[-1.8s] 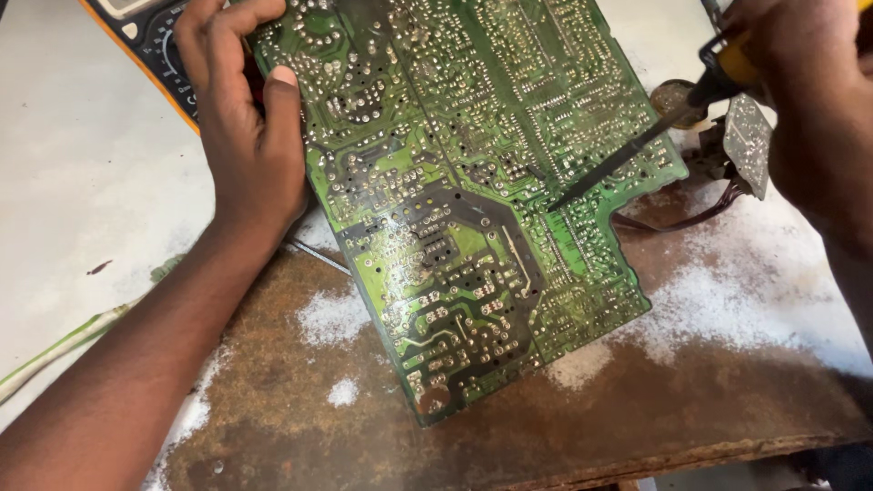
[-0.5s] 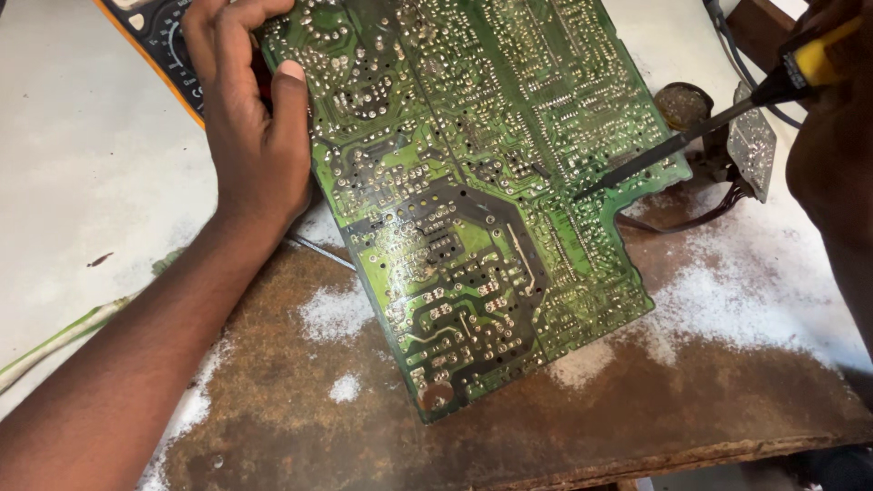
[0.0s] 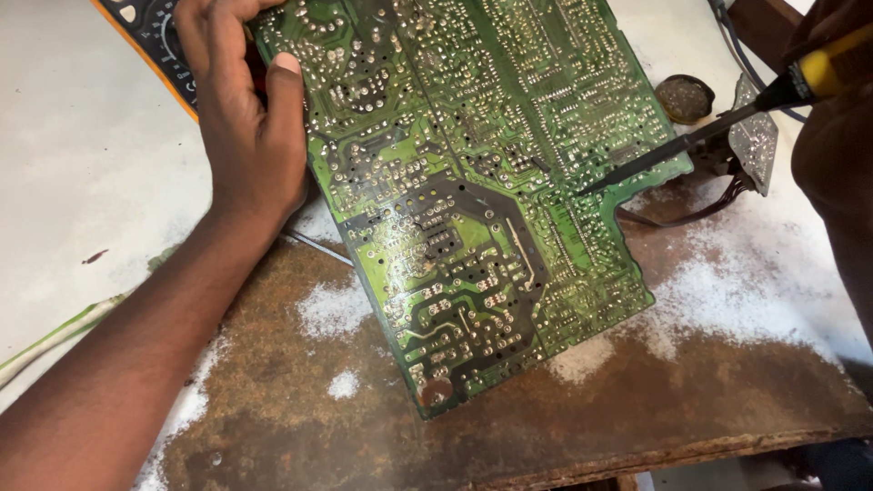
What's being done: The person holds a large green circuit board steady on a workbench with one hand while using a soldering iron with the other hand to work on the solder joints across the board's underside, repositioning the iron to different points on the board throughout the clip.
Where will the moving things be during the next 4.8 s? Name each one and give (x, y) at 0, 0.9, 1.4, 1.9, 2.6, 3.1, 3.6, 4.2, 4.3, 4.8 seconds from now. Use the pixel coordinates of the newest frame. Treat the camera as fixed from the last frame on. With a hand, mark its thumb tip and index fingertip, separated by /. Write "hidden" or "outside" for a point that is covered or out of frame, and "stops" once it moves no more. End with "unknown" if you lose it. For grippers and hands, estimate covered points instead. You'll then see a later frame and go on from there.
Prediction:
yellow-handled soldering iron: (794, 85) (798, 101) (783, 134) (764, 127) (777, 136) (801, 72) (817, 74) (820, 85) (816, 91) (797, 111)
left hand: (280, 64)/(269, 15) (282, 63)/(259, 16) (276, 61)/outside (274, 60)/outside (276, 57)/(273, 13) (288, 61)/outside (284, 60)/(259, 12) (284, 62)/(262, 9) (285, 63)/(258, 7) (277, 61)/(263, 14)
right hand: (840, 8)/(802, 38) (837, 26)/(802, 58) (835, 42)/(801, 75) (840, 45)/(806, 80) (827, 45)/(797, 81) (810, 15)/(784, 55) (812, 16)/(783, 58) (814, 25)/(787, 68) (812, 27)/(785, 69) (825, 41)/(798, 85)

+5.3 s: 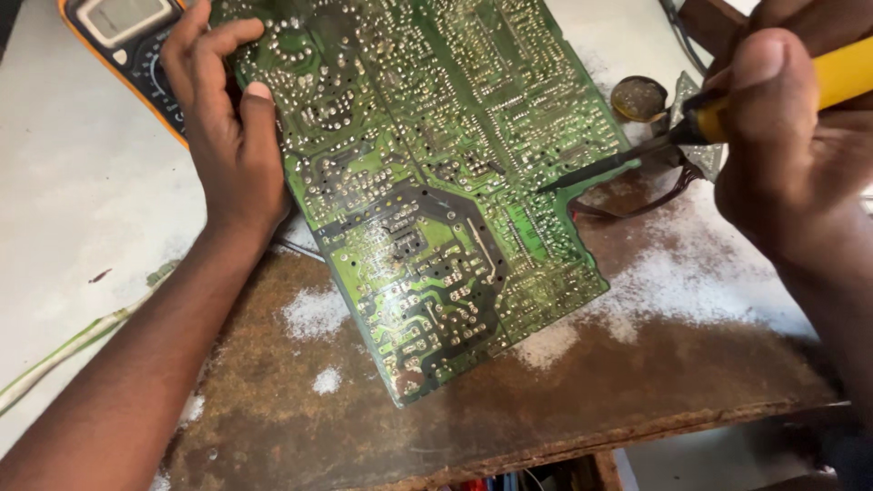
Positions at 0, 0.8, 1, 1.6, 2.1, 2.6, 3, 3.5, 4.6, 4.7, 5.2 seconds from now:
large green circuit board: (423, 145) (427, 150) (426, 150) (421, 150) (408, 143) (418, 128) (427, 131) (429, 138) (446, 109) stops
yellow-handled soldering iron: (700, 121) (709, 136) (708, 134) (709, 109) (681, 95) (604, 23) outside (617, 29) outside outside outside
left hand: (253, 89)/(255, 44) (256, 93)/(258, 49) (257, 95)/(254, 49) (253, 95)/(253, 49) (242, 96)/(242, 43) (251, 79)/(260, 27) (262, 79)/(265, 37) (298, 97)/(288, 36) (343, 54)/outside (335, 64)/outside (322, 73)/outside
right hand: (771, 57)/(752, 101) (790, 66)/(769, 81) (797, 62)/(772, 72) (778, 31)/(753, 98) (745, 9)/(722, 84) outside outside outside outside outside outside

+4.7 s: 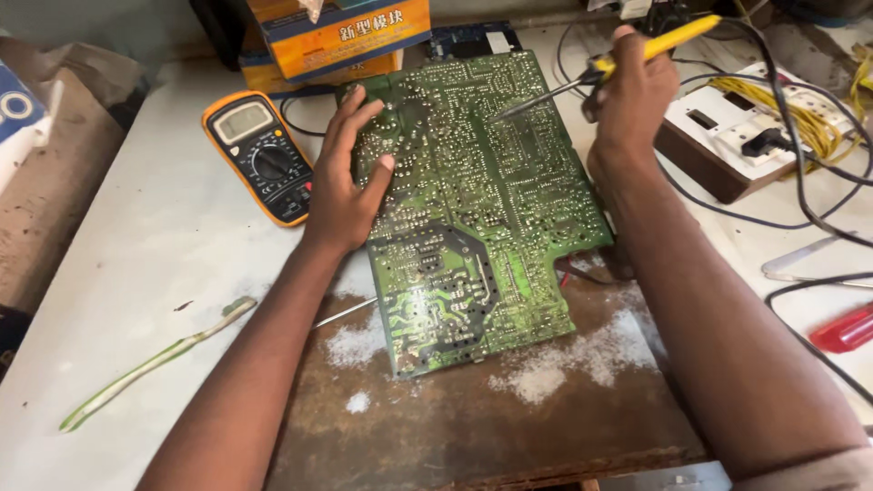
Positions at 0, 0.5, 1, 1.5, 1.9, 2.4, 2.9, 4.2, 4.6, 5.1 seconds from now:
yellow-handled soldering iron: (600, 68) (618, 103) (611, 108) stops
left hand: (387, 158)/(377, 103) (377, 163)/(346, 103) (378, 161)/(336, 104) stops
right hand: (626, 22)/(620, 53) (654, 64)/(640, 90) (639, 71)/(634, 94) (632, 71)/(629, 91) (632, 65)/(628, 88) (637, 62)/(632, 90) (637, 65)/(633, 91) (639, 57)/(636, 87) (649, 42)/(635, 80) (639, 41)/(634, 94)

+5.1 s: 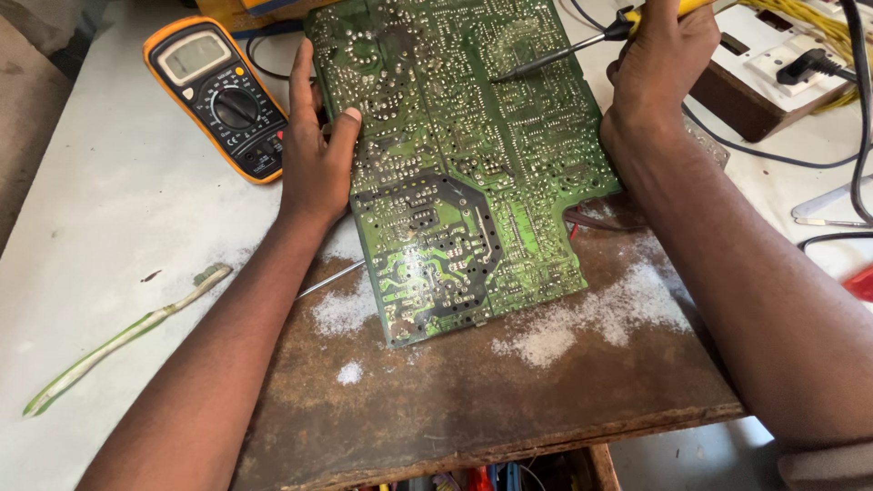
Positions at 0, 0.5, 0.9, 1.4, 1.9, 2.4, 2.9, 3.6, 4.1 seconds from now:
large green circuit board: (461, 140) (462, 138) (468, 148) (472, 153) (474, 160) stops
yellow-handled soldering iron: (626, 23) (625, 26) (632, 42) (637, 37) (636, 45) (632, 45) (631, 47) (641, 45) (639, 45)
left hand: (355, 108)/(298, 33) (353, 113)/(298, 37) (352, 136)/(329, 55) (349, 118)/(335, 80) (344, 127)/(327, 88) stops
right hand: outside/(657, 5) outside/(652, 6) (653, 8)/(647, 21) outside/(663, 26) outside/(649, 25) (661, 6)/(649, 23) (662, 7)/(657, 26) outside/(670, 21) outside/(668, 23)

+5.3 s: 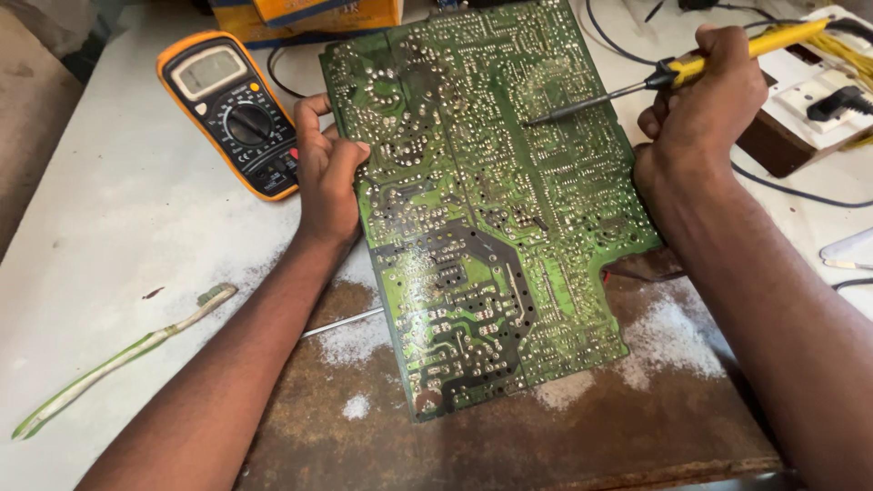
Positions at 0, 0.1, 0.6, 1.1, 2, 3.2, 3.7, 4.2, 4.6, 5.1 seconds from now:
yellow-handled soldering iron: (668, 75) (664, 75) (670, 76) (668, 76) (665, 74) (675, 69) (629, 50) (624, 55) stops
right hand: (712, 33)/(701, 58) (706, 36)/(697, 48) (719, 29)/(704, 49) (719, 34)/(703, 43) (714, 30)/(700, 51) (730, 28)/(713, 51) (674, 4)/(659, 51) (670, 6)/(665, 53) (665, 16)/(659, 52) (667, 11)/(655, 47)

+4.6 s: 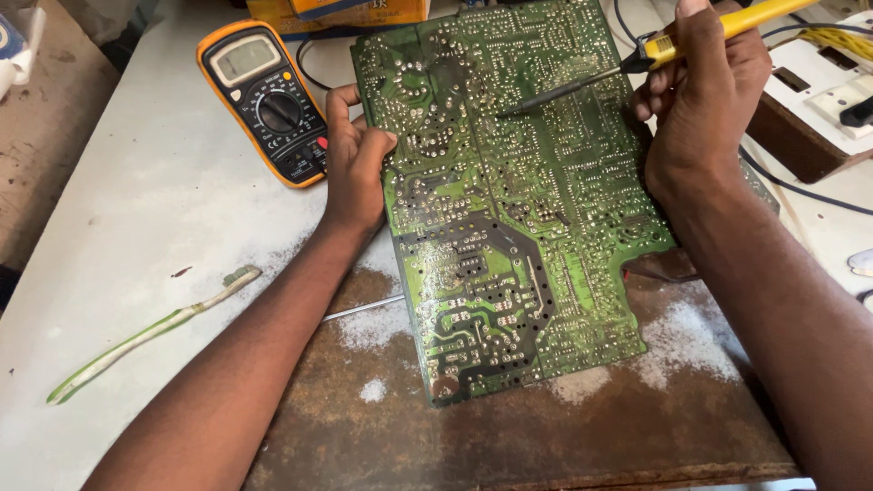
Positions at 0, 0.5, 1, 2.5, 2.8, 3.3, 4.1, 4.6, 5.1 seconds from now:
yellow-handled soldering iron: (648, 53) (647, 55) (647, 59) (651, 55) (651, 58) (648, 57) (637, 60) (666, 70) (666, 70)
right hand: (696, 14)/(688, 51) (697, 9)/(684, 46) (700, 16)/(683, 52) (704, 15)/(676, 56) (705, 15)/(678, 57) (698, 14)/(684, 56) (685, 3)/(667, 57) (733, 4)/(706, 49) (721, 8)/(698, 52)

